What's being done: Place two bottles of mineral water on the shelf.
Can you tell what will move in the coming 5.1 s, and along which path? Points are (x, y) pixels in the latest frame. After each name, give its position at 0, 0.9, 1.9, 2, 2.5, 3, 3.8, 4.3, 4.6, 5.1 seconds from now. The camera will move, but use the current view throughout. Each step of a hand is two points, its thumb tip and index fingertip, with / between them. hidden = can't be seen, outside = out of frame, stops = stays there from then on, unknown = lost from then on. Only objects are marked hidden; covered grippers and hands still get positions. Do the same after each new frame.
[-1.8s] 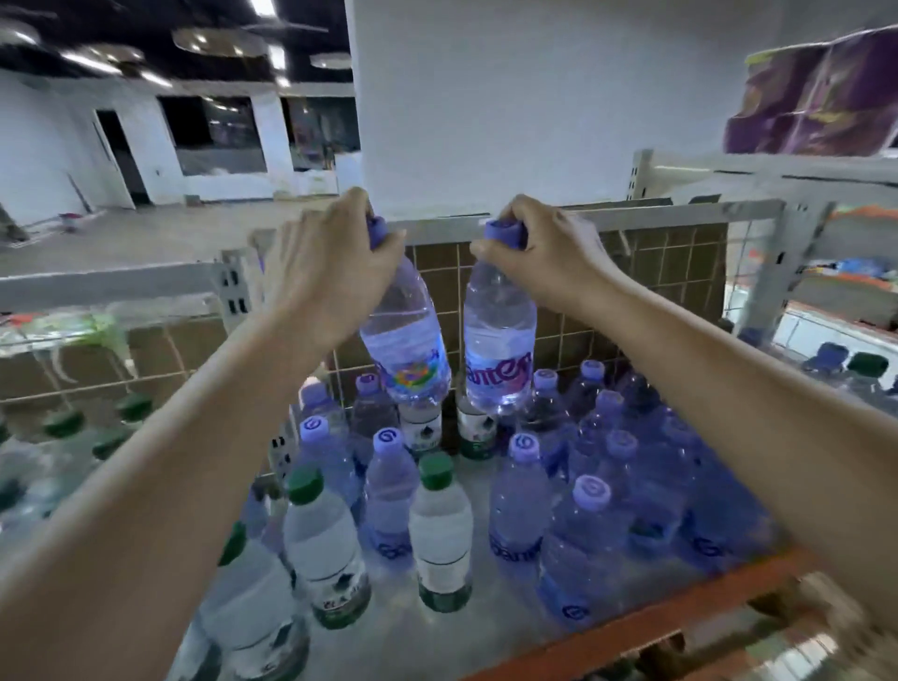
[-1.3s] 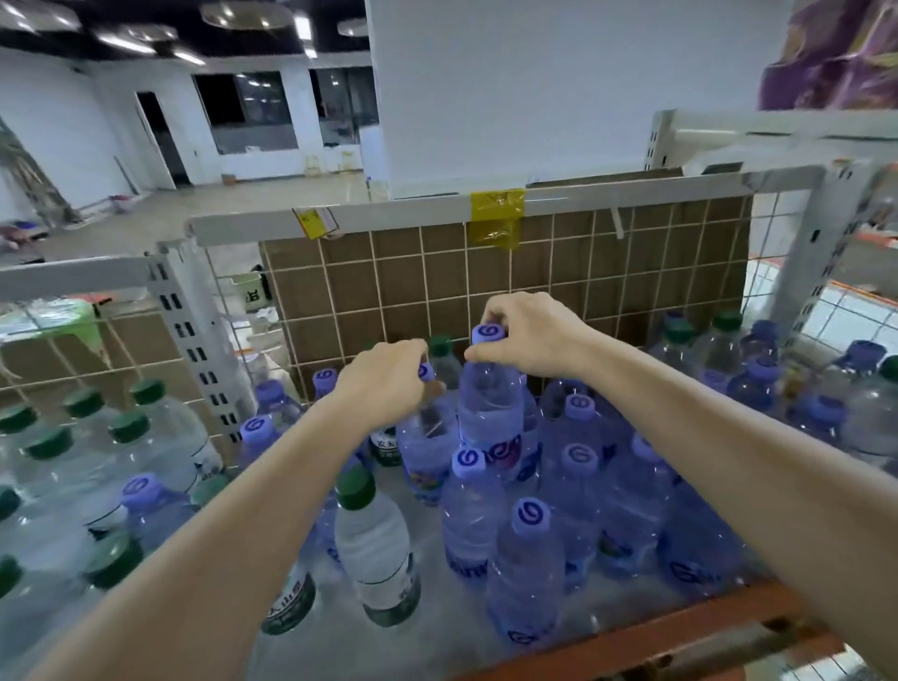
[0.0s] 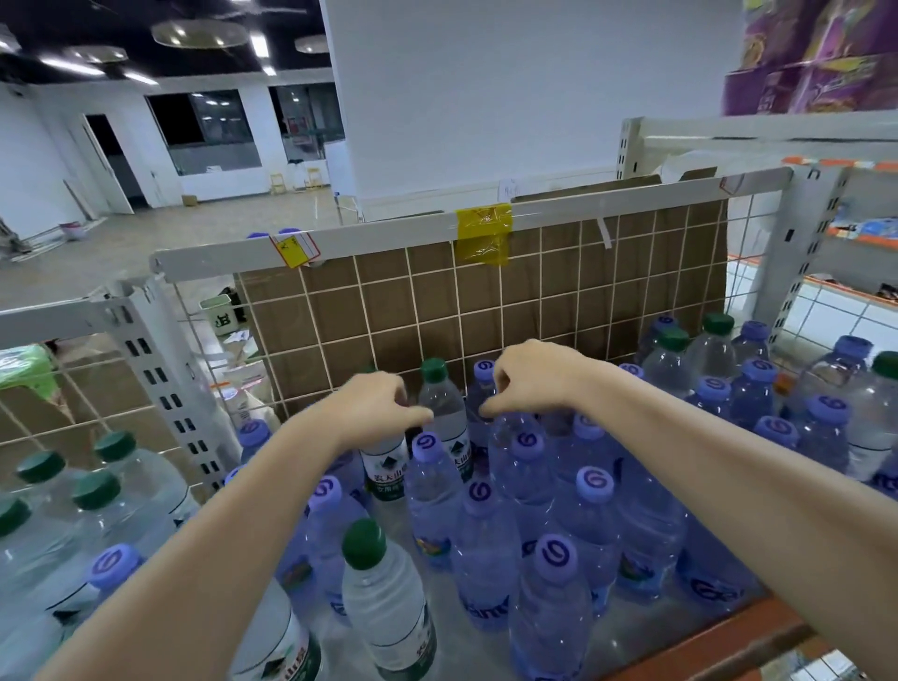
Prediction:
green-capped Nongfu water bottle: (383, 456) (385, 444) (46, 361) outside outside hidden outside outside outside outside
green-capped Nongfu water bottle: (445, 414) (443, 420) (253, 318) (205, 332) outside outside outside outside outside outside
left hand: (434, 413)/(405, 415) (390, 391)/(370, 388) (10, 158)/outside outside unknown
right hand: (478, 412)/(518, 411) (423, 387)/(435, 376) (183, 188)/(236, 172) (136, 191)/(200, 178) outside outside outside outside outside outside

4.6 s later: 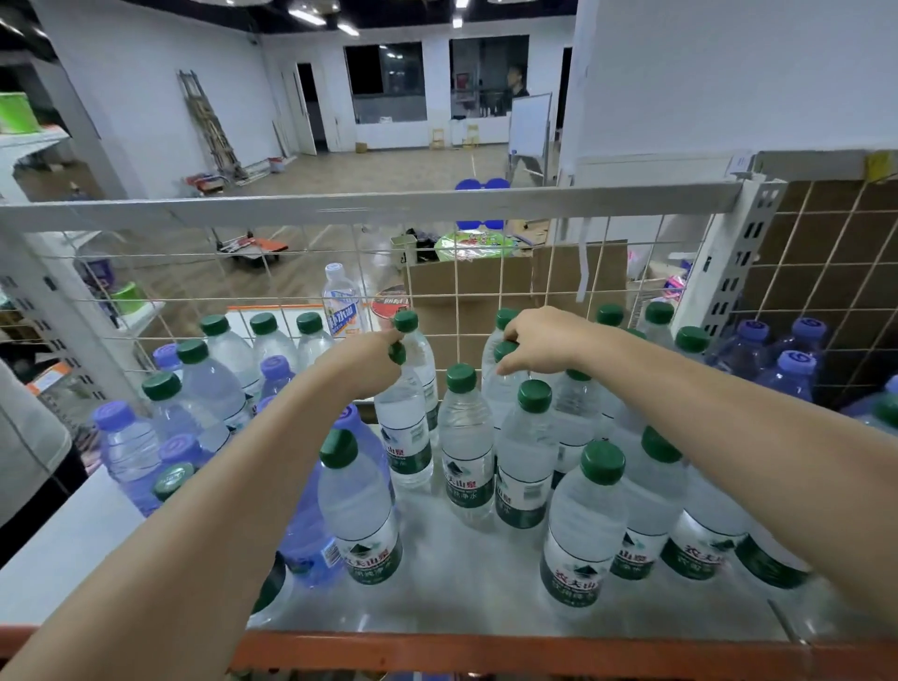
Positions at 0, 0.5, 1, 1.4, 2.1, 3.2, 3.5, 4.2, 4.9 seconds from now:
purple-capped Ganten water bottle: (307, 531) (307, 531) (297, 523) (290, 516) (219, 419) outside outside outside outside
purple-capped Ganten water bottle: (366, 449) (366, 449) (366, 449) (349, 446) (354, 379) outside outside outside outside
left hand: (390, 363)/(401, 328) (327, 377)/(316, 374) (289, 489)/(279, 458) (294, 490)/(291, 460) (262, 344)/(244, 326) outside/(854, 136) outside outside outside
right hand: (493, 366)/(505, 349) (424, 357)/(428, 351) (338, 417)/(353, 399) (351, 430)/(341, 421) (320, 325)/(344, 318) outside outside outside outside

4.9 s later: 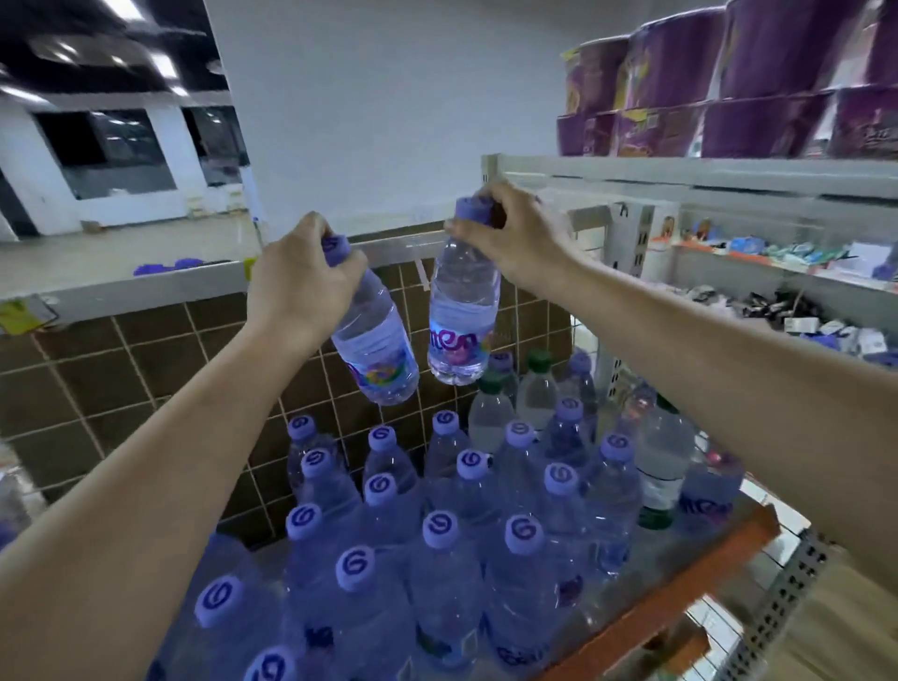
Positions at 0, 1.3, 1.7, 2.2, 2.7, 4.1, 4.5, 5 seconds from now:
purple-capped Ganten water bottle: (369, 330) (445, 402) (451, 390) (451, 390) hidden hidden hidden hidden
purple-capped Ganten water bottle: (463, 298) (458, 400) (518, 375) (518, 375) (518, 375) hidden hidden hidden
green-capped Nongfu water bottle: (490, 417) (490, 417) (490, 417) (495, 425) (498, 408) outside hidden hidden
green-capped Nongfu water bottle: (537, 393) (537, 393) (537, 393) (548, 392) (559, 376) (65, 502) hidden hidden
left hand: (352, 243)/(332, 248) (413, 403)/(410, 394) (424, 380)/(411, 358) (522, 393)/(497, 387) (515, 359)/(492, 358) unknown
right hand: (443, 211)/(469, 208) (448, 382)/(444, 375) (472, 354)/(465, 356) (535, 381)/(543, 369) (539, 351)/(545, 338) outside/(21, 274) unknown

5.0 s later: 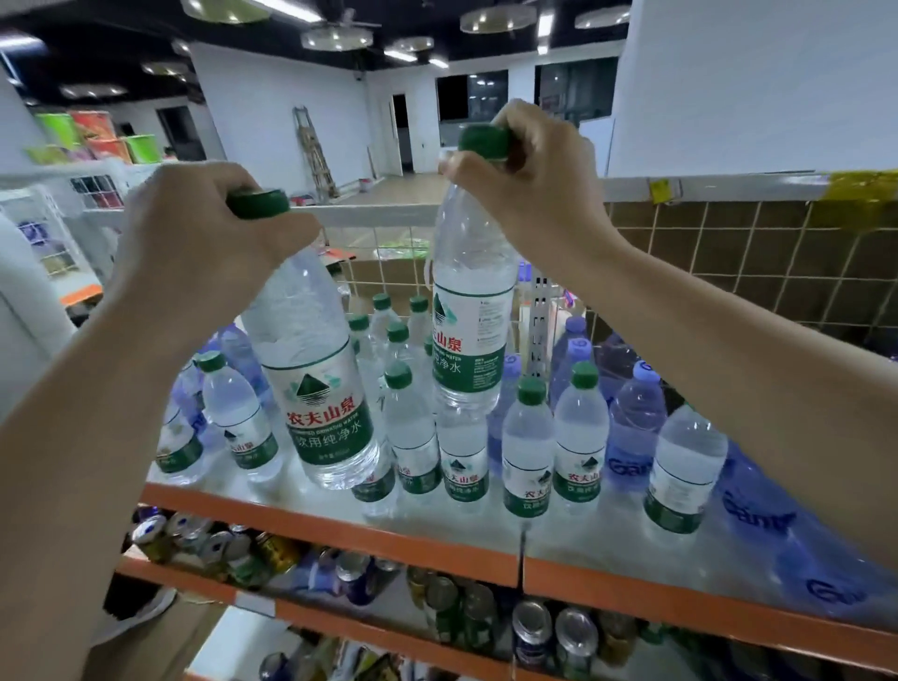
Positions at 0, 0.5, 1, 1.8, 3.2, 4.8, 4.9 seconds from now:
green-capped Nongfu water bottle: (306, 351) (233, 308) (272, 377) (305, 412) (245, 416) hidden hidden
green-capped Nongfu water bottle: (471, 278) (328, 227) (272, 224) (323, 309) (289, 303) hidden hidden
purple-capped Ganten water bottle: hidden hidden (136, 356) (136, 356) (128, 382) hidden (448, 233)
purple-capped Ganten water bottle: hidden hidden hidden (183, 349) (193, 375) (484, 251) (604, 254)
left hand: (319, 209)/(286, 227) (226, 199)/(204, 198) (267, 309)/(240, 307) (294, 366)/(295, 357) (156, 366)/(149, 360) unknown
right hand: (443, 158)/(483, 168) (300, 131)/(337, 142) (254, 150)/(281, 154) (311, 291)/(330, 284) (194, 358)/(208, 344) (525, 131)/(542, 154) (652, 119)/(674, 142)

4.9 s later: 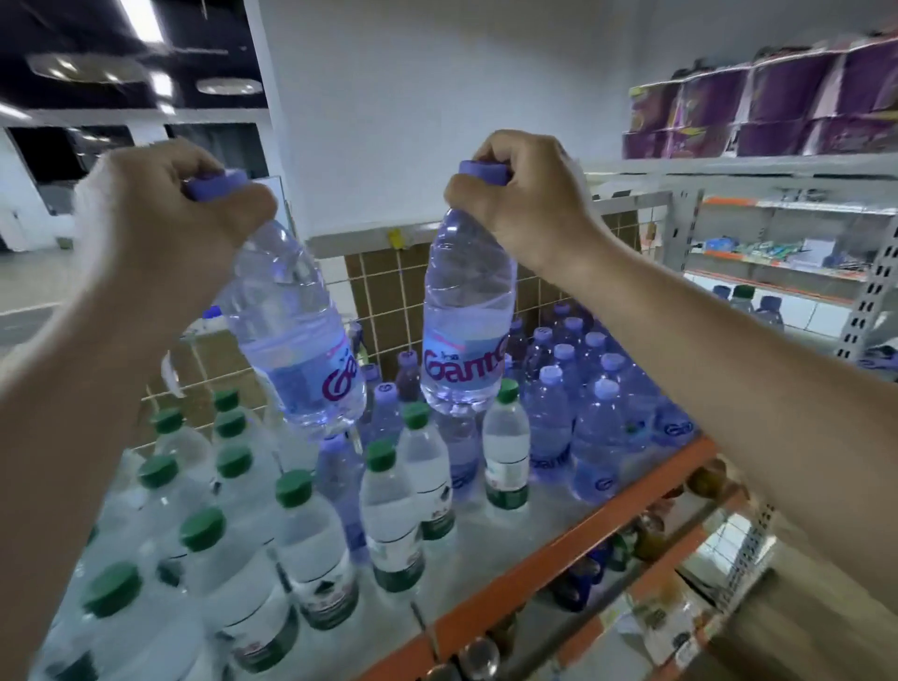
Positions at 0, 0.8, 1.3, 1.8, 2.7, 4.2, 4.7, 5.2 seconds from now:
purple-capped Ganten water bottle: (288, 316) (494, 286) (473, 349) (475, 382) hidden (480, 384) stops
purple-capped Ganten water bottle: (469, 298) (583, 263) (513, 321) (519, 359) hidden (524, 356) stops
green-capped Nongfu water bottle: (507, 447) (507, 447) (507, 447) (507, 447) hidden (512, 446) (546, 447) (551, 498)
green-capped Nongfu water bottle: hidden hidden hidden hidden (755, 276) (796, 321) (811, 361) (728, 404)
left hand: (275, 187)/(258, 191) (477, 235)/(458, 241) (468, 327)/(458, 324) (467, 364)/(469, 359) (601, 270)/(584, 278) (523, 383)/(485, 402) (553, 385)/(534, 411) (549, 419)/(541, 458)
right hand: (448, 179)/(475, 197) (564, 204)/(577, 206) (489, 299)/(498, 295) (497, 349)/(494, 341) (602, 260)/(604, 264) (747, 296)/(762, 289) (747, 326)/(763, 312) (652, 368)/(665, 348)

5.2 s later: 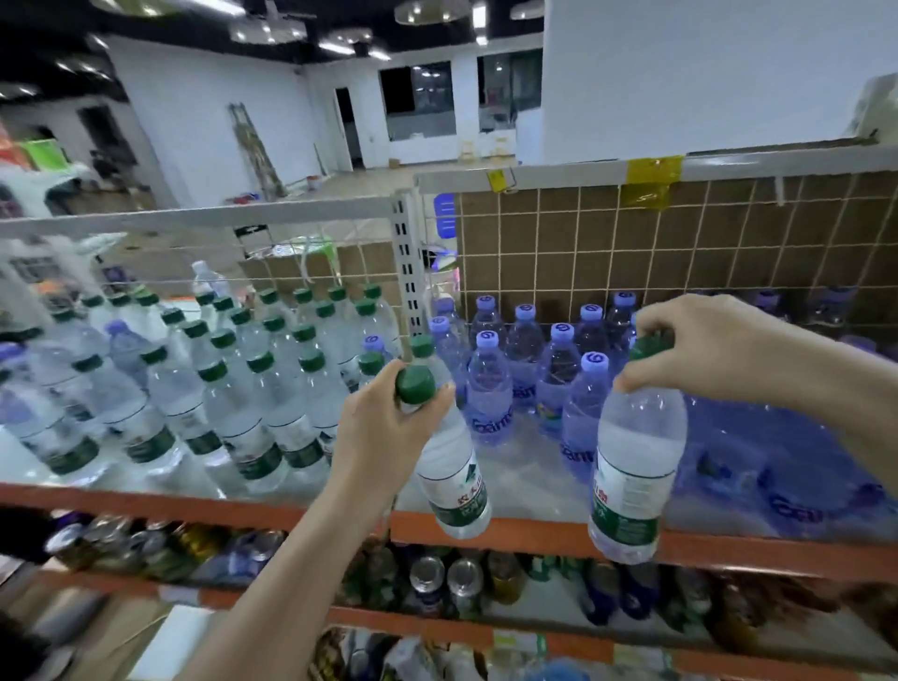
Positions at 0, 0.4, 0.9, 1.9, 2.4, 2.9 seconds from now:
green-capped Nongfu water bottle: (446, 456) (298, 494) outside outside outside (3, 347)
green-capped Nongfu water bottle: (636, 452) (459, 456) (156, 489) (143, 418) (139, 417) (106, 391)
left hand: (451, 382)/(416, 409) (317, 408)/(283, 439) (52, 417)/(10, 431) outside outside (80, 323)/(55, 318)
right hand: (602, 379)/(652, 366) (434, 390)/(475, 370) (161, 421)/(205, 398) (142, 387)/(162, 372) (145, 396)/(174, 378) (70, 319)/(88, 320)

